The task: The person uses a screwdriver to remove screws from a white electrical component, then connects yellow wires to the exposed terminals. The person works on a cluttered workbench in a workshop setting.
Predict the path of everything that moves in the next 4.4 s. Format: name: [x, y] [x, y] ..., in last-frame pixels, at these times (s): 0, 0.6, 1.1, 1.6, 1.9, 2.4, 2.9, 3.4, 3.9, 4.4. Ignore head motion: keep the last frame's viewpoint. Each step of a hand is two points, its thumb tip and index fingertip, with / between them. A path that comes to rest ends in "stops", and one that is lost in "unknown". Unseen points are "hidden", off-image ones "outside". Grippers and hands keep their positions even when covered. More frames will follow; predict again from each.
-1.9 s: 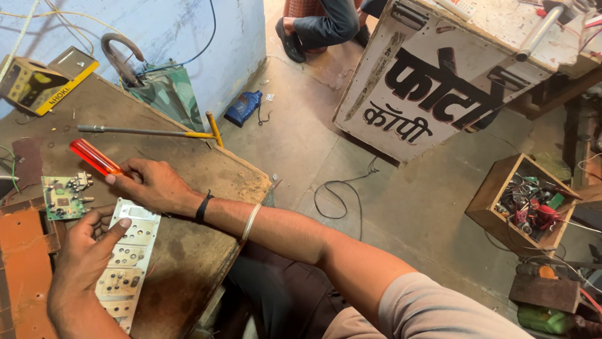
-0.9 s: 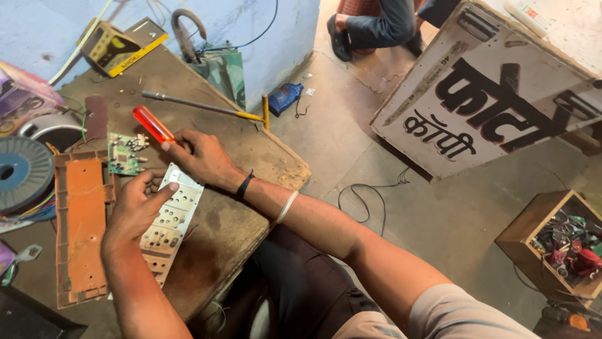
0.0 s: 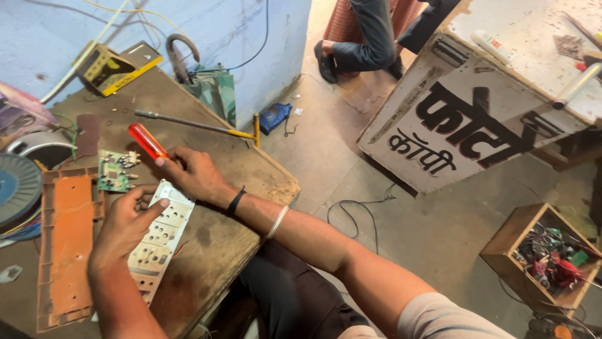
red-handled screwdriver: [155, 151] [153, 159] [158, 139] [184, 154] [179, 162] [188, 165] [193, 170] [192, 165] [186, 158] [179, 164]
white socket panel: [158, 243] [155, 249] [156, 247] [149, 251] [148, 249] [147, 247] [144, 245] [146, 245] [152, 244] [157, 242]
left hand: [171, 199]/[169, 188] [169, 207]/[165, 196] [172, 206]/[160, 196] [169, 196]/[166, 188] [170, 195]/[166, 187] [170, 192]/[166, 182] [168, 190]/[162, 184] [169, 193]/[162, 183] [174, 190]/[167, 175] [170, 198]/[166, 188]
right hand: [155, 159]/[163, 159] [150, 166]/[161, 168] [170, 152]/[170, 144] [173, 166]/[175, 144] [170, 173]/[174, 147] [171, 172]/[173, 149] [169, 173]/[176, 164] [169, 173]/[171, 167] [162, 181]/[167, 177] [167, 174]/[165, 171]

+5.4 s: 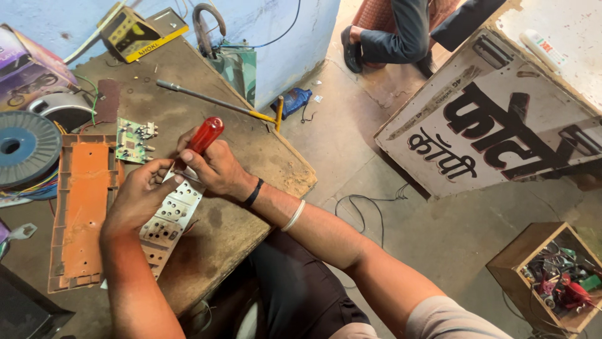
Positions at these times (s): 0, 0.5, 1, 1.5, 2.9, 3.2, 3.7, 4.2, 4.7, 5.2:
red-handled screwdriver: [197, 145] [196, 148] [201, 146] [208, 142] [201, 148] [208, 183] [209, 225] [206, 240] [219, 248] [219, 249]
white socket panel: [167, 226] [164, 221] [161, 213] [157, 219] [170, 217] [153, 223] [152, 220] [152, 221] [148, 222] [155, 222]
left hand: [182, 178]/[181, 167] [182, 175]/[183, 165] [173, 201]/[144, 172] [177, 247]/[115, 233] [168, 252]/[139, 245] [145, 257]/[126, 269] [156, 254]/[130, 256] [161, 257]/[133, 252] [158, 259]/[132, 252] [161, 266]/[137, 248]
right hand: [184, 153]/[181, 152] [184, 154]/[182, 149] [185, 155]/[183, 150] [204, 150]/[192, 140] [188, 158]/[182, 153] [186, 196]/[179, 175] [204, 239]/[197, 224] [223, 248]/[226, 232] [236, 256]/[238, 244] [236, 257]/[241, 244]

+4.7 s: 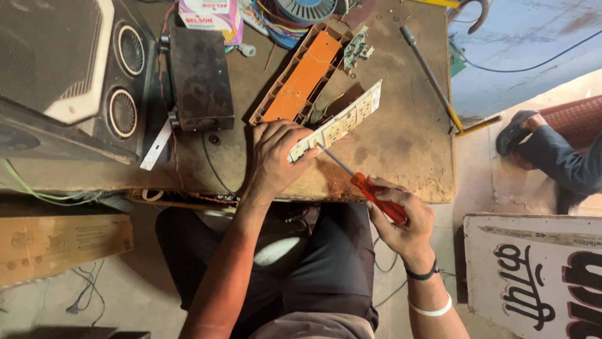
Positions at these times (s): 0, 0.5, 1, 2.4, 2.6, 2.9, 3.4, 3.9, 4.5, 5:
red-handled screwdriver: [364, 185] [360, 185] [352, 192] [339, 193] [341, 192] [331, 200] [330, 199] [322, 202] [327, 199] [328, 202]
right hand: [368, 201]/[382, 195] [365, 201]/[380, 197] [353, 211]/[367, 194] [362, 209]/[336, 207] [363, 205]/[335, 206] [345, 220]/[329, 206] [336, 226]/[343, 192] [326, 231]/[334, 195] [353, 214]/[332, 208] [342, 223]/[340, 200]

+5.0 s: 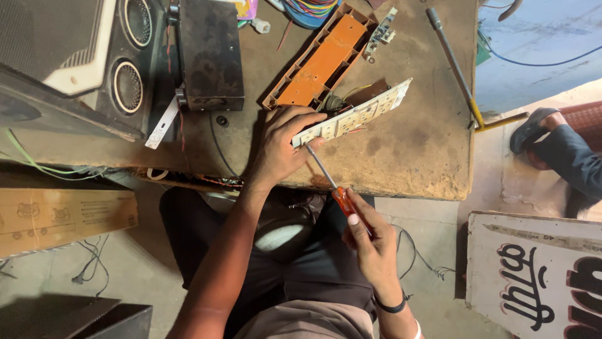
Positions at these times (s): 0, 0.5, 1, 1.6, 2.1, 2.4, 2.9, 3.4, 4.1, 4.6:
red-handled screwdriver: [338, 193] [339, 191] [352, 171] [327, 155] [346, 175] [350, 169] [350, 174] [352, 175] [346, 186] [348, 187]
left hand: [322, 141]/[322, 115] [323, 139]/[322, 113] [320, 135]/[320, 113] [317, 134]/[320, 115] [322, 133]/[321, 115] [321, 134]/[320, 116] [319, 133]/[320, 115] [319, 134]/[321, 116] [319, 138]/[316, 104] [321, 141]/[299, 127]
right hand: [350, 215]/[350, 192] [349, 212]/[351, 188] [356, 187]/[386, 157] [333, 185]/[340, 160] [336, 186]/[361, 167] [339, 182]/[372, 162] [355, 190]/[385, 171] [355, 190]/[385, 170] [354, 203]/[373, 202] [352, 206]/[374, 209]

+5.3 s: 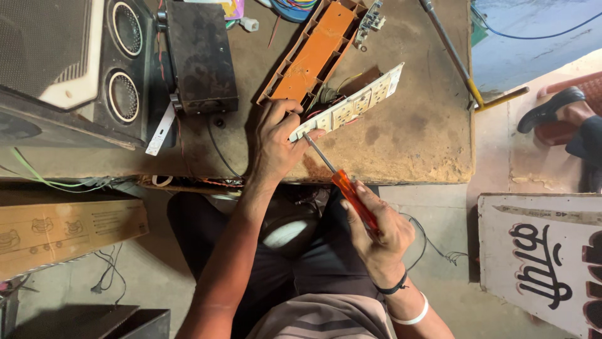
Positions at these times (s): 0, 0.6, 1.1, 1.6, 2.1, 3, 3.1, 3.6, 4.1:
red-handled screwdriver: [342, 182] [365, 174] [366, 165] [366, 162] [366, 164] [357, 166] [355, 166] [355, 167] [347, 171]
left hand: [321, 134]/[300, 125] [319, 134]/[298, 124] [320, 137]/[306, 113] [318, 136]/[314, 112] stops
right hand: [345, 201]/[361, 193] [375, 185]/[386, 174] [376, 182]/[389, 171] [374, 182]/[384, 170] [374, 185]/[382, 174] [359, 186]/[369, 170] [359, 186]/[372, 169] [358, 185]/[369, 168] [352, 189]/[354, 174]

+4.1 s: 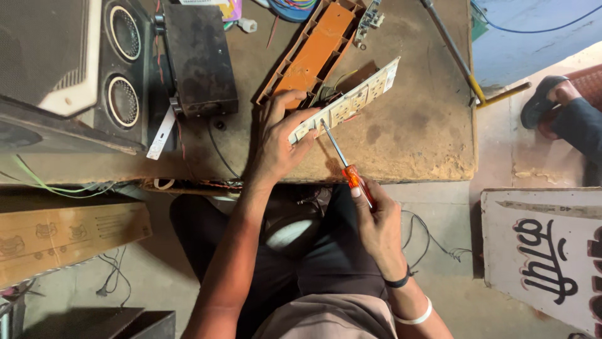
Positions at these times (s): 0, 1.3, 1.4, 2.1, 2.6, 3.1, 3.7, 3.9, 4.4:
red-handled screwdriver: [349, 171] [346, 186] [346, 186] [345, 183] [346, 180] [330, 187] [328, 188] [329, 187] [332, 185]
left hand: [314, 135]/[314, 110] [298, 140]/[289, 124] [298, 138]/[287, 123] [297, 134]/[289, 143] [307, 148]/[298, 133] [302, 147]/[296, 137] stops
right hand: [355, 190]/[357, 174] [362, 200]/[346, 196] [365, 198]/[348, 192] [354, 199]/[356, 183] [356, 199]/[363, 178] [335, 210]/[338, 180] [334, 209]/[337, 183] [334, 206]/[339, 178] [335, 204]/[340, 177]

